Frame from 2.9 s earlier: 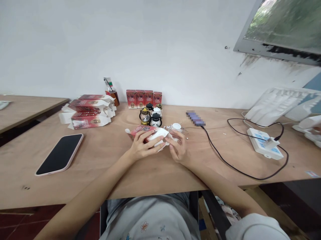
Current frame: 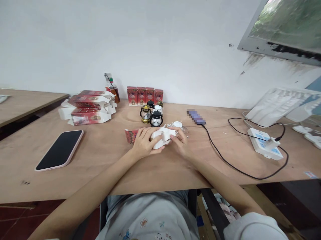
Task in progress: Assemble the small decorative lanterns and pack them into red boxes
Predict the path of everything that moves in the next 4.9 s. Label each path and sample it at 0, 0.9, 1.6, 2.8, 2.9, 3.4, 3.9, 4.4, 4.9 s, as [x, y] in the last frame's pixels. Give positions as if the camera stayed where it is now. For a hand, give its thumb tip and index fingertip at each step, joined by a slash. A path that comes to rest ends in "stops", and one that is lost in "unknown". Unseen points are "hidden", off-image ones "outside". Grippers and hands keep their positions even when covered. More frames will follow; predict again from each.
red cardboard box: [149, 137] [148, 139] [151, 139] [154, 134] [154, 133] [157, 138] [159, 140] stops
white lantern: [177, 127] [177, 127] [177, 127] [177, 127] [175, 131] [189, 116] [157, 121] [161, 128] [160, 134]
left hand: [163, 145]/[163, 136] [162, 145]/[164, 140] [163, 148]/[163, 144] [157, 138]/[149, 122] [159, 140]/[148, 122] [161, 143]/[150, 121] unknown
right hand: [170, 135]/[169, 130] [165, 144]/[167, 139] [162, 147]/[162, 134] [172, 133]/[178, 120] [170, 134]/[174, 121] [196, 108]/[201, 101] [169, 109]/[172, 106] [158, 130]/[159, 118] [166, 128]/[159, 127]

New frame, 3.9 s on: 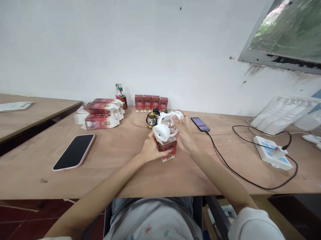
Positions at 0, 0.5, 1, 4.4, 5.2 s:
red cardboard box: [165, 145] [167, 148] [168, 145] [172, 106] [172, 106]
white lantern: [167, 127] [169, 133] [168, 139] hidden hidden
black lantern: [165, 125] [165, 125] [165, 125] [162, 122] [140, 126]
right hand: [175, 116]/[177, 114] [164, 135]/[165, 124] [172, 133]/[164, 132] [162, 119]/[165, 116] [187, 147]/[189, 138]

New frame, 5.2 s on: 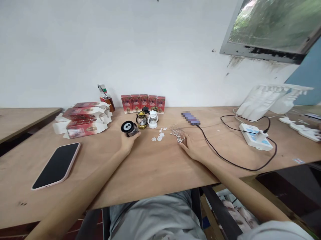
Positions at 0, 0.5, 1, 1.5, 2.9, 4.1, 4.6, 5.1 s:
black lantern: [130, 129] [131, 127] [133, 128] [135, 128] [154, 142] stops
left hand: [141, 133]/[135, 128] [141, 130]/[135, 126] [143, 132]/[137, 126] [145, 133]/[139, 127] [154, 145]/[154, 137] stops
right hand: [180, 143]/[182, 134] [172, 143]/[172, 133] [168, 140]/[163, 132] [171, 138]/[166, 136] [162, 145]/[160, 144] [163, 142]/[166, 139] [164, 144]/[160, 144] [163, 145]/[161, 145]

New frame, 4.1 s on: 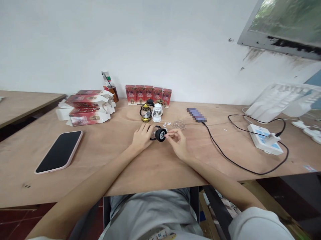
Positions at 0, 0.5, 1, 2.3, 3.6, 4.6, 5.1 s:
left hand: [154, 135]/[155, 127] [155, 136]/[156, 128] [156, 136]/[156, 128] [155, 139]/[158, 130] [157, 139]/[158, 130] stops
right hand: [166, 136]/[169, 134] [167, 139]/[163, 139] [166, 140]/[164, 139] [177, 129]/[175, 130] [177, 131]/[174, 129] [175, 135]/[173, 134] [168, 140]/[165, 138]

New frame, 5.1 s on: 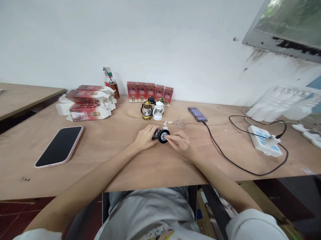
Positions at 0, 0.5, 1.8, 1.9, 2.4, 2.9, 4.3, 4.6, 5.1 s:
black lantern: [161, 135] [161, 136] [150, 123] [150, 123] [154, 126] [158, 130] [176, 126] [169, 129] [162, 133]
left hand: [158, 138]/[159, 130] [158, 139]/[160, 130] [157, 129]/[150, 120] [157, 129]/[150, 120] [157, 132]/[153, 123] [160, 137]/[157, 125] [158, 135]/[160, 131] [156, 132]/[156, 133] [151, 119]/[153, 119]
right hand: [168, 138]/[166, 136] [168, 139]/[164, 140] [169, 136]/[168, 125] [167, 136]/[165, 128] [161, 136]/[163, 127] [160, 135]/[159, 128] [180, 121]/[174, 122] [173, 125]/[165, 125] [170, 136]/[163, 130]

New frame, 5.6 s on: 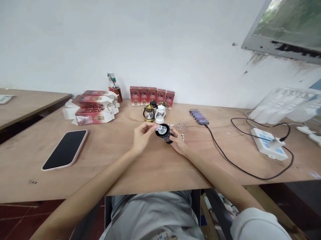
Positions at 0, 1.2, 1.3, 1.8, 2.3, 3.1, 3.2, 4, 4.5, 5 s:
black lantern: [164, 133] [164, 133] [164, 133] [165, 132] [164, 132] [166, 133] [166, 133] [156, 124] [152, 118] [150, 123]
small white battery cover: [158, 127] [155, 125] [156, 128] [162, 129] [162, 130] [164, 130] [164, 130] hidden hidden hidden
left hand: [158, 126]/[157, 127] [158, 128]/[154, 124] [158, 128]/[157, 128] [156, 132]/[164, 130] [159, 133]/[162, 130] [164, 138]/[164, 132] [164, 138]/[164, 132] [148, 121]/[145, 123] [143, 117]/[142, 117] [141, 118]/[142, 118]
right hand: [169, 137]/[167, 130] [168, 137]/[167, 130] [168, 137]/[167, 130] [168, 136]/[168, 129] [168, 137]/[168, 129] [171, 136]/[169, 131] [171, 135]/[169, 131] [178, 125]/[176, 123] [182, 128]/[182, 128] [181, 130]/[181, 130]

